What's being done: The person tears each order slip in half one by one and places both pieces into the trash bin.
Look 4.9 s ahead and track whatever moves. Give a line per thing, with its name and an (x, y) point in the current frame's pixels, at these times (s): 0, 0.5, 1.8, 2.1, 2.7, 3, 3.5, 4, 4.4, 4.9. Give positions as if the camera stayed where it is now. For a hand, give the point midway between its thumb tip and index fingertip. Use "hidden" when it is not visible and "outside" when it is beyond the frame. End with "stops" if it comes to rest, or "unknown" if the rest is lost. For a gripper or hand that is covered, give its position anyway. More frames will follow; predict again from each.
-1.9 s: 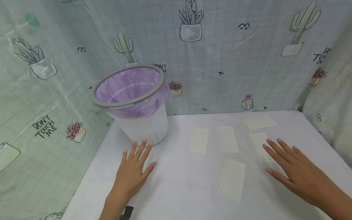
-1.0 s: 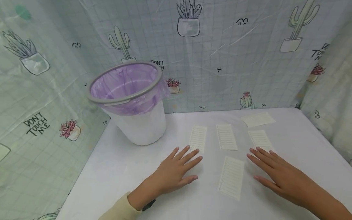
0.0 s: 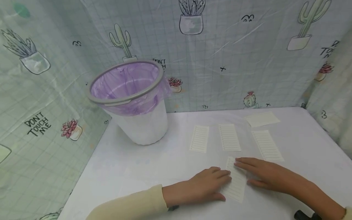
white order slip: (236, 180) (235, 180) (232, 168) (226, 169) (222, 164) (220, 166) (217, 161) (218, 163) (219, 164) (197, 150)
left hand: (228, 191) (225, 187) (226, 175) (218, 168) (214, 161) (216, 162) (214, 156) (216, 157) (216, 155) (199, 139)
right hand: (240, 174) (238, 176) (238, 176) (235, 169) (231, 162) (226, 162) (221, 156) (222, 157) (224, 158) (235, 156)

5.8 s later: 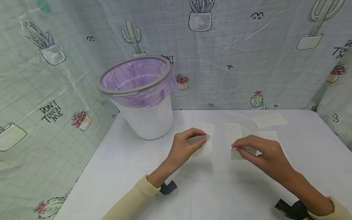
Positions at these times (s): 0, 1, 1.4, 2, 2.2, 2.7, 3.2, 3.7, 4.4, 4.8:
white order slip: (202, 147) (183, 146) (175, 143) (169, 139) (167, 138) (159, 136) (151, 133) (147, 131) (139, 124) (134, 117)
torn half of white order slip: (242, 153) (225, 151) (216, 146) (209, 140) (206, 137) (202, 132) (195, 128) (189, 124) (187, 121) (180, 117)
left hand: (206, 139) (183, 139) (174, 137) (168, 134) (166, 133) (159, 129) (150, 127) (146, 125) (138, 118) (131, 111)
right hand: (235, 149) (220, 148) (213, 144) (209, 137) (206, 136) (201, 130) (196, 124) (191, 119) (186, 115) (178, 110)

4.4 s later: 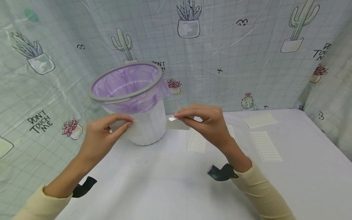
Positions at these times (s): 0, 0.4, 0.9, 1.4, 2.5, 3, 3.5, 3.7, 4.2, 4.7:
white order slip: (131, 130) (125, 123) (118, 116) (119, 110) (121, 96) (117, 89) (111, 79) (109, 76) (110, 72) (109, 71)
torn half of white order slip: (178, 124) (171, 121) (159, 128) (151, 119) (146, 95) (140, 89) (134, 81) (133, 76) (133, 70) (139, 63)
left hand: (129, 124) (123, 117) (116, 108) (117, 100) (122, 86) (118, 76) (114, 67) (111, 63) (110, 59) (110, 57)
right hand: (178, 118) (169, 114) (153, 120) (143, 111) (138, 90) (131, 82) (122, 74) (120, 67) (119, 58) (128, 53)

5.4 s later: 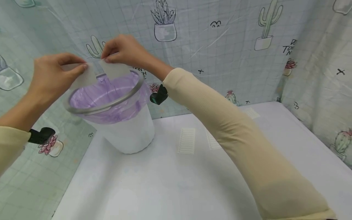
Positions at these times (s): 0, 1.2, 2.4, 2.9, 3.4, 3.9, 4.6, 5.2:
left hand: (84, 63) (99, 68) (146, 131) (161, 145) (163, 146) (165, 147) (175, 143) (181, 143)
right hand: (102, 60) (118, 68) (170, 114) (190, 122) (202, 126) (205, 130) (198, 132) (192, 137)

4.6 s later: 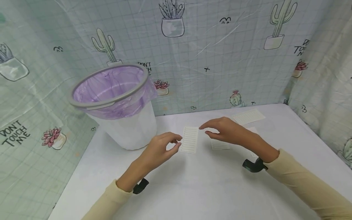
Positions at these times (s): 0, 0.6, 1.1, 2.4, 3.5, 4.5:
white order slip: (189, 139) (189, 139) (190, 141) (185, 143) (185, 147) (186, 148)
left hand: (179, 143) (184, 143) (189, 144) (181, 145) (182, 148) (184, 150)
right hand: (203, 132) (196, 137) (191, 138) (190, 144) (190, 149) (190, 151)

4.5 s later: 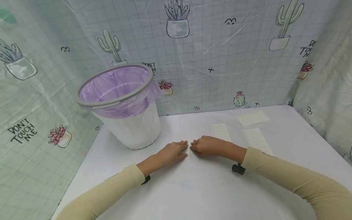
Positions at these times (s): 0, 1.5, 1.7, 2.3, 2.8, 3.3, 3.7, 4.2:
white order slip: (189, 149) (188, 138) (187, 135) (184, 133) (184, 132) (184, 130) stops
left hand: (187, 150) (184, 135) (181, 132) (179, 129) (181, 128) (181, 125) (181, 123) (182, 120)
right hand: (193, 151) (193, 135) (192, 132) (188, 128) (186, 128) (186, 124) (187, 124) (190, 121)

